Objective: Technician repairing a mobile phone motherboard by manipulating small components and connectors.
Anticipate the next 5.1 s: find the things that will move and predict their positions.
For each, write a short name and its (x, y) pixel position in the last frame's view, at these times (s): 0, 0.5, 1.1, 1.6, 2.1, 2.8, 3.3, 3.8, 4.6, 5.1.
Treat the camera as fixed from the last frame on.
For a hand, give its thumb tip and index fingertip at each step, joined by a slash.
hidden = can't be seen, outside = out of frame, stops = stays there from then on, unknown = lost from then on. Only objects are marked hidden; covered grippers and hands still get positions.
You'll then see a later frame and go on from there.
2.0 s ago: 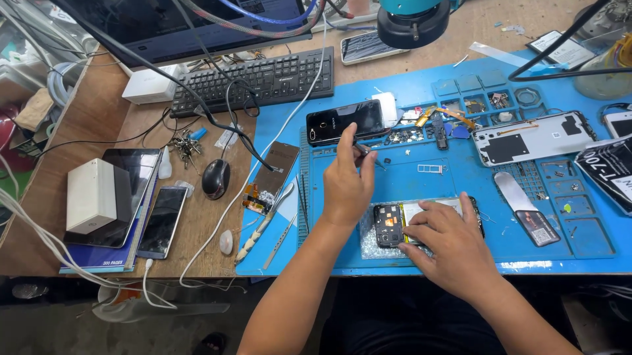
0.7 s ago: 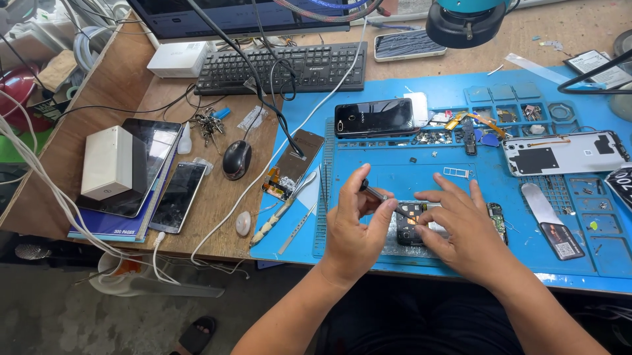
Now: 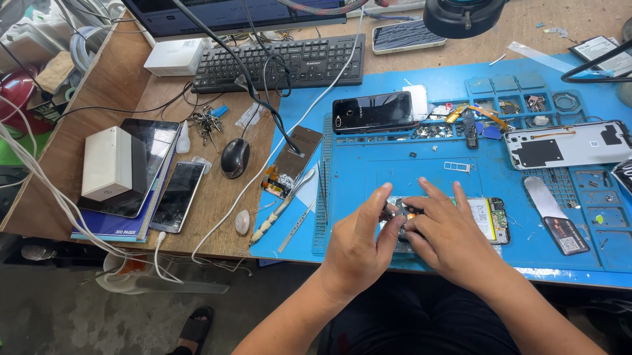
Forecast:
silver precision screwdriver: (394, 210) (385, 209) hidden hidden hidden (387, 169) (406, 188) (405, 215) (389, 220) hidden
left hand: (399, 218)/(387, 189) (395, 215)/(383, 187) (410, 213)/(423, 197) (399, 220)/(413, 199) (411, 221)/(411, 189) (396, 176)/(381, 144) (417, 197)/(399, 160) (413, 217)/(389, 187) (399, 223)/(390, 193) (409, 225)/(423, 206)
right hand: (410, 236)/(410, 235) (415, 245)/(416, 230) (398, 231)/(399, 233) (401, 230)/(398, 208) (421, 246)/(413, 228) (421, 246)/(416, 230) (433, 220)/(435, 207) (423, 232)/(425, 231) (416, 245)/(416, 238) (412, 231)/(393, 212)

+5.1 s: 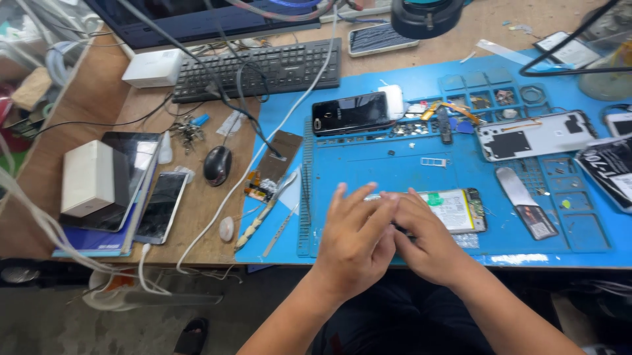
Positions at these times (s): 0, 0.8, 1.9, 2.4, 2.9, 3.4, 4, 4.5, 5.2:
left hand: (385, 222)/(396, 202) (386, 227)/(391, 196) (390, 227)/(390, 196) (386, 232)/(389, 210) (383, 229)/(386, 209) (384, 227)/(387, 204) (379, 193)/(374, 179) (426, 230)/(416, 201) (437, 246)/(408, 200)
right hand: (391, 228)/(372, 211) (403, 241)/(398, 215) (414, 246)/(428, 179) (422, 244)/(421, 200) (420, 244)/(425, 204) (420, 243)/(424, 210) (418, 240)/(426, 192) (425, 239)/(437, 216) (519, 202)/(529, 192)

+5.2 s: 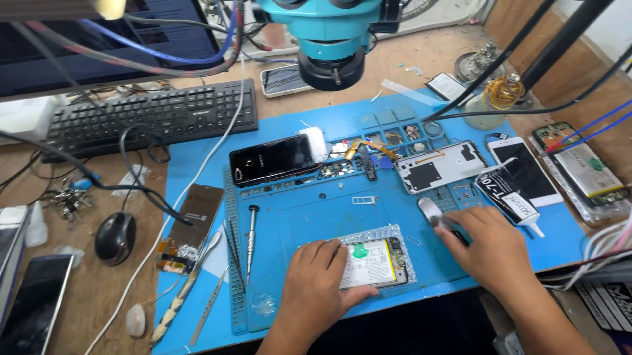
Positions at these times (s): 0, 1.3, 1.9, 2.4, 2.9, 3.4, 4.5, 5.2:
black tweezers: (235, 254) (235, 254) (235, 254) (231, 234) (293, 276) (376, 333) (361, 249) (362, 248)
black phone speaker module: (368, 163) (428, 247) hidden hidden (434, 254) stops
left hand: (379, 293)/(344, 248) (391, 297)/(378, 247) (403, 273)/(379, 255) (237, 250)/(229, 247) (330, 316)/(348, 305) (412, 320)/(414, 308) (384, 255)/(386, 251) (385, 254)/(387, 250)
right hand: (440, 231)/(446, 220) (442, 271)/(420, 246) (408, 268)/(412, 263) (406, 265)/(407, 258) (413, 290)/(412, 275) (414, 309)/(416, 309) (404, 258)/(406, 262) (403, 258)/(406, 261)

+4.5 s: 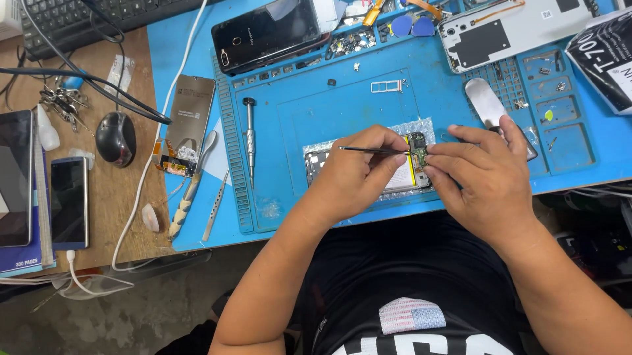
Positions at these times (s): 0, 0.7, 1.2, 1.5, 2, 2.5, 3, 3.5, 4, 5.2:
right hand: (429, 161)/(431, 166) (429, 161)/(432, 165) (431, 160)/(428, 158) (425, 150)/(426, 158) (432, 157)/(425, 158) (430, 158)/(427, 158) (431, 144)/(426, 145) (427, 135)/(429, 146) stops

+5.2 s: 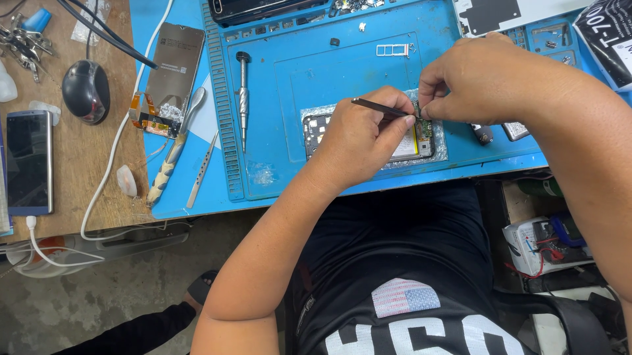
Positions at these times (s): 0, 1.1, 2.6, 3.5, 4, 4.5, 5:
black tweezers: (382, 107) (383, 109) (381, 107) (383, 108) (384, 109) (259, 76) (223, 112)
left hand: (408, 119)/(411, 121) (408, 120)/(413, 121) (408, 118)/(412, 118) (408, 120)/(413, 121) (410, 119)/(414, 122) (323, 102)/(319, 83) (242, 134)/(214, 146)
right hand: (430, 107)/(434, 113) (429, 105)/(433, 116) (431, 106)/(430, 111) (424, 106)/(434, 115) (426, 104)/(435, 117) (507, 131)/(490, 110) (488, 156)/(460, 90)

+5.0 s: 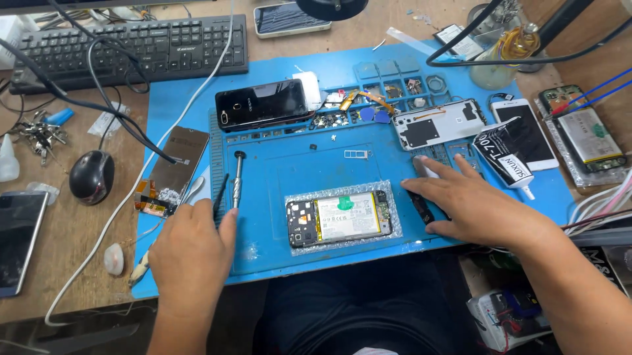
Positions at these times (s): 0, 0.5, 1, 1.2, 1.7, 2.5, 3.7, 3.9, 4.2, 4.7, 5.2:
silver precision screwdriver: (237, 185) (237, 185) (237, 185) (237, 185) (237, 185) (237, 185) (237, 185) (237, 185) (237, 169) (303, 146) (350, 160)
black tweezers: (220, 195) (211, 208) stops
black phone speaker module: (420, 205) (420, 205) (420, 205) (420, 205) (488, 192) (378, 208) (378, 208) (373, 204) (365, 204) stops
opened phone with exposed battery: (339, 219) (339, 219) (339, 219) (339, 219) (339, 219) (339, 219) (339, 217) (335, 213) (327, 214) stops
left hand: (234, 213)/(208, 223) (355, 243)/(342, 208) (356, 241)/(341, 209) (353, 240)/(339, 211) (352, 241)/(339, 211) (346, 239)/(337, 211) (350, 240)/(338, 210) (344, 236)/(330, 205) (253, 193)/(250, 183) (316, 152)/(306, 110) (359, 169)/(343, 128)
right hand: (432, 232)/(404, 183) (435, 233)/(413, 194) (451, 186)/(448, 184) (435, 211)/(413, 178) (532, 195)/(488, 184) (385, 228)/(375, 205) (381, 218)/(375, 204) (377, 222)/(373, 199) (373, 230)/(368, 201) (373, 228)/(376, 206) (386, 217)/(385, 199)

